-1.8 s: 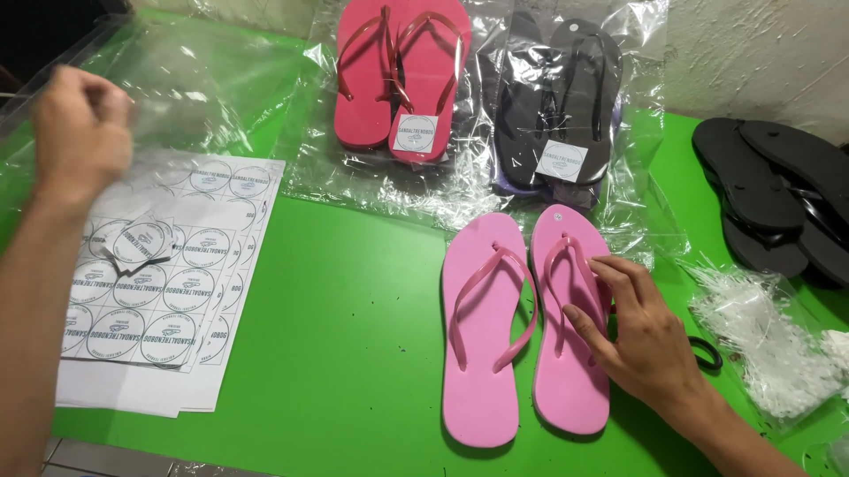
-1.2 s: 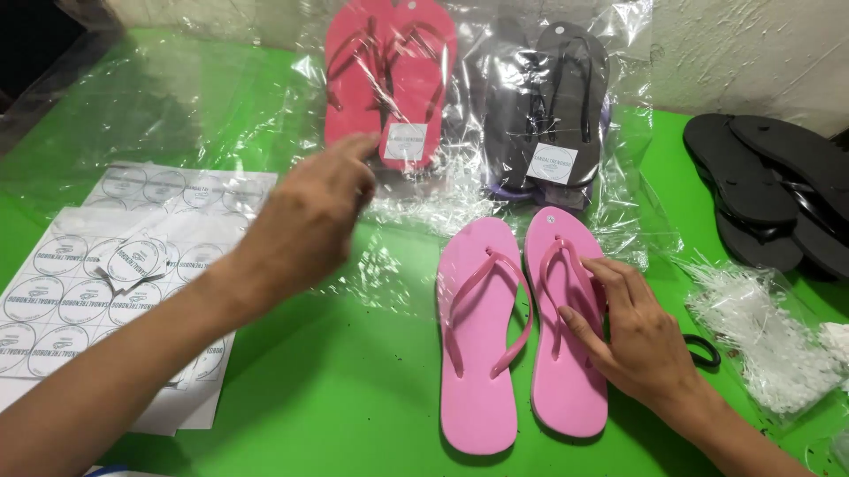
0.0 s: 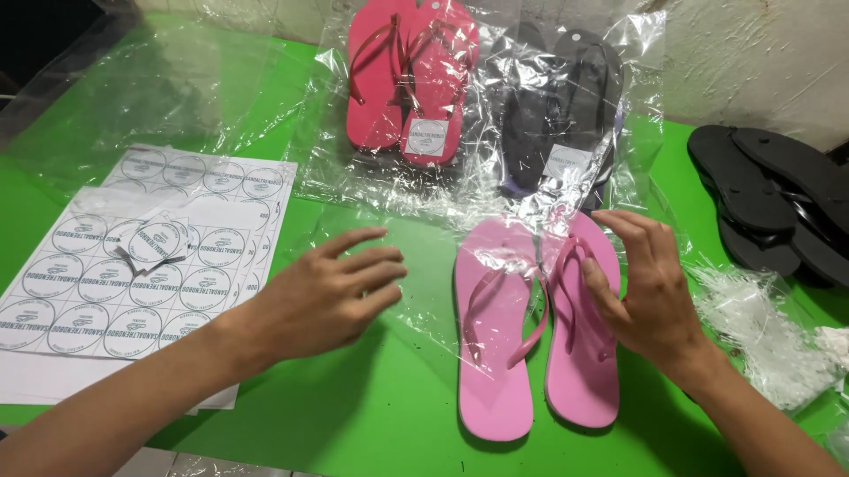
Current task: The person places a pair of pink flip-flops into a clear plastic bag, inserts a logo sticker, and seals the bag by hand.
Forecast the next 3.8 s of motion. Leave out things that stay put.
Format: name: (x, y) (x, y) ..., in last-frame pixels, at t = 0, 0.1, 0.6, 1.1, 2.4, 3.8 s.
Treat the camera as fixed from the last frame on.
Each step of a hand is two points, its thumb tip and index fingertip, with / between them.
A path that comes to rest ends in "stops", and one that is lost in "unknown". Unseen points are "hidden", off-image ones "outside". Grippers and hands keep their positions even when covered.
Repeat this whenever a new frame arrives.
clear plastic bag: (484, 205) (484, 205) (510, 202) (518, 66) (466, 156) (520, 226)
left hand: (385, 300)/(396, 289) (358, 264)/(380, 240) (387, 326)/(428, 284) outside/(17, 46) (383, 257)/(368, 204) (414, 238)/(399, 139)
right hand: (587, 260)/(597, 213) (603, 248)/(594, 203) (578, 176)/(584, 166) (738, 10)/(710, 46) (563, 210)/(590, 141) (412, 411)/(384, 388)

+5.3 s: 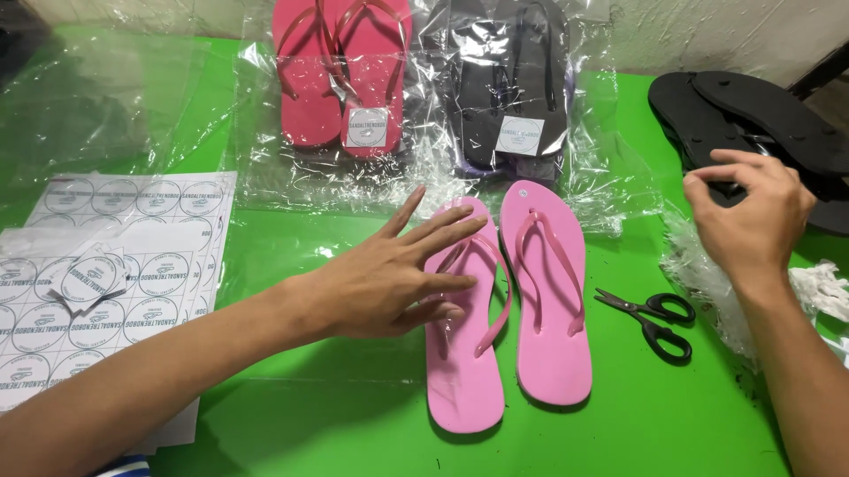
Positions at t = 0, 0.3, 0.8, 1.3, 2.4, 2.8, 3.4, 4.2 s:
black-handled scissors: (649, 319) (649, 319) (649, 319) hidden (653, 322) (649, 316) (641, 265) (565, 286)
thin plastic tag fastener: hidden (753, 146) (599, 213) (561, 258) (500, 231) (501, 249) (507, 269) (508, 270)
left hand: (457, 322)/(478, 291) (424, 315)/(449, 286) (519, 303)/(538, 253) (537, 311)/(569, 303) (496, 225)/(501, 217) (496, 253)/(503, 237) (503, 269)/(508, 252) (500, 268)/(503, 261)
right hand: (695, 180)/(699, 179) (755, 140)/(762, 140) (615, 211)/(609, 198) (574, 244)/(568, 231) (671, 339)/(660, 308) (670, 337)/(646, 305) (650, 296)/(635, 257) (571, 311)/(576, 272)

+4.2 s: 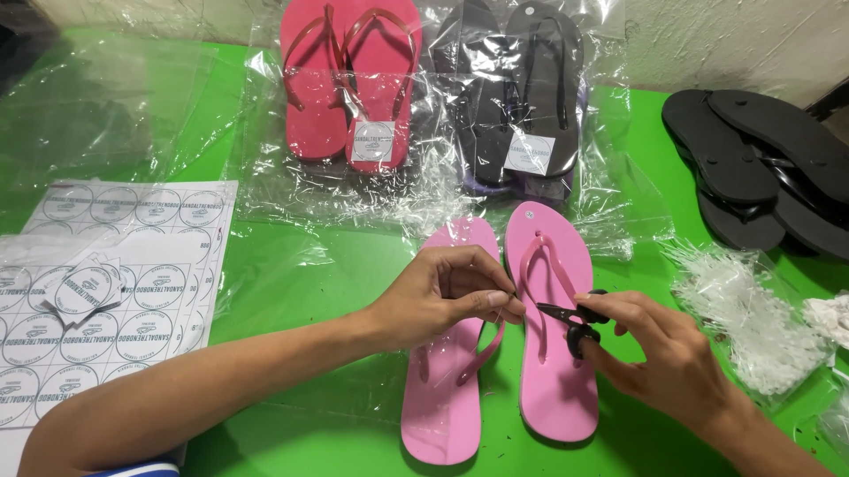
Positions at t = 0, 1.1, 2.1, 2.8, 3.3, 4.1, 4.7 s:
black-handled scissors: (574, 319) (564, 322) (562, 324) stops
thin plastic tag fastener: (515, 302) (508, 317) (508, 319) (508, 321) (510, 318) stops
left hand: (507, 301)/(510, 292) (505, 319)/(509, 317) (510, 320)/(508, 327) (509, 322)/(509, 328) (508, 319)/(510, 317) (509, 319)/(511, 316) (508, 313)/(510, 306)
right hand: (579, 342)/(585, 303) (573, 337)/(575, 307) (571, 335)/(572, 306) (574, 338)/(571, 311) (572, 345)/(570, 312) (577, 343)/(574, 309) (575, 343)/(573, 316)

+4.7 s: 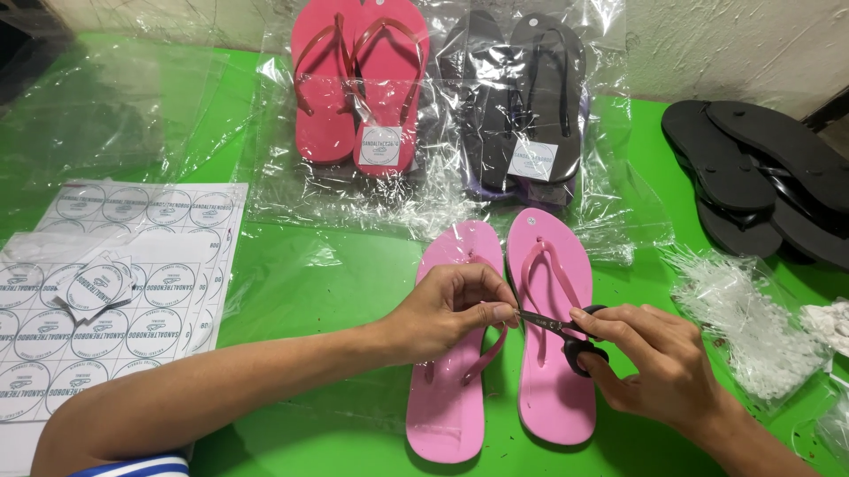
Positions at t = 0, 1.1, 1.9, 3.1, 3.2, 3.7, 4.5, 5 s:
left hand: (513, 314)/(515, 308) (513, 315)/(514, 311) (514, 322)/(516, 320) (513, 318)/(516, 306) (512, 318)/(518, 305) (513, 323)/(519, 301) (515, 326)/(516, 289) (516, 334)/(527, 287)

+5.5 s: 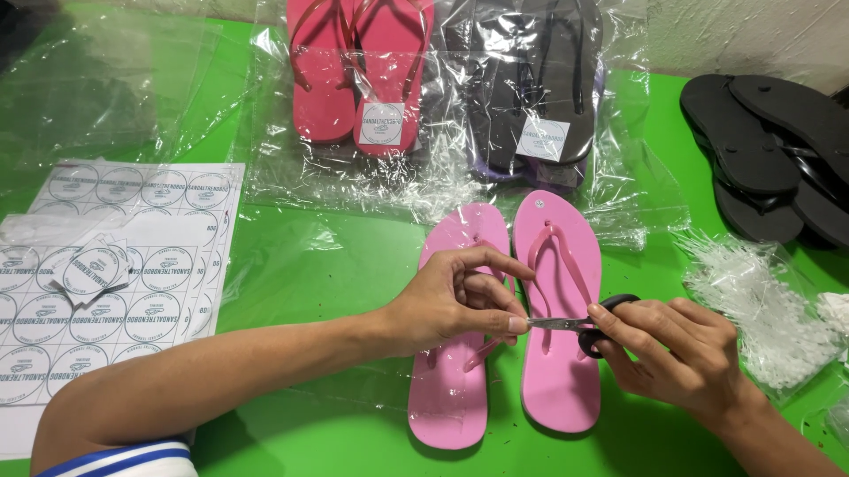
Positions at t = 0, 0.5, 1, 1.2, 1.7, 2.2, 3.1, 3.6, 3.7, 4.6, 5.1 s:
right hand: (599, 331)/(593, 312) (601, 330)/(598, 307) (604, 325)/(598, 309) (610, 317)/(597, 312) (622, 317)/(596, 314) (608, 322)/(600, 312) (623, 320)/(598, 316) (597, 326)/(596, 308) (597, 330)/(597, 311) (610, 317)/(591, 312) (603, 333)/(605, 307)

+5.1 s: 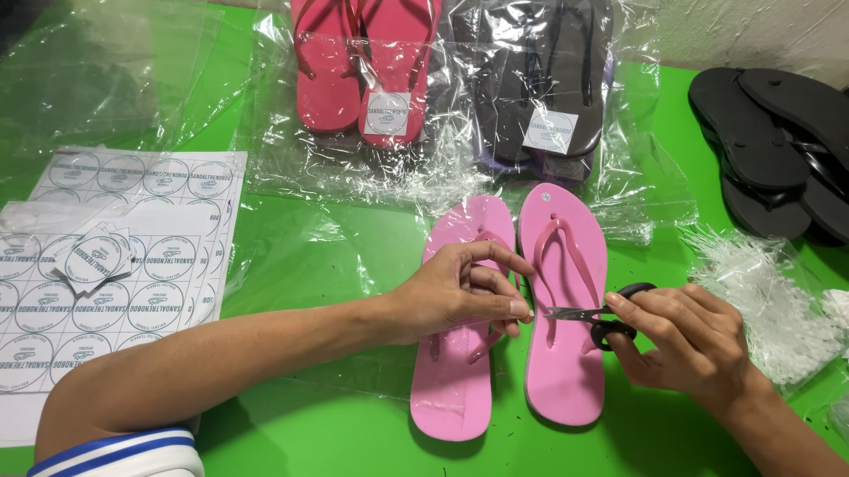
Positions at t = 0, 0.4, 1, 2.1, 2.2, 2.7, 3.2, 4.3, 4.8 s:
black-handled scissors: (597, 315) (584, 319) (578, 319) (579, 318) (579, 318) (682, 243) (692, 277) (683, 284) (683, 284)
thin plastic tag fastener: (531, 311) (530, 315) (527, 316) (524, 317) (523, 317) (526, 300) (531, 275) hidden hidden
left hand: (522, 310)/(530, 280) (524, 313)/(535, 281) (522, 316)/(531, 285) (521, 317)/(515, 291) (521, 316)/(516, 290) (520, 303)/(537, 293) (526, 275)/(537, 266) (457, 343)/(477, 337) (463, 343)/(482, 344)
right hand: (609, 326)/(612, 300) (592, 327)/(595, 310) (586, 326)/(586, 310) (584, 332)/(581, 312) (584, 330)/(582, 312) (682, 273)/(701, 240) (680, 298)/(713, 272) (581, 319)/(583, 308) (564, 306)/(569, 283)

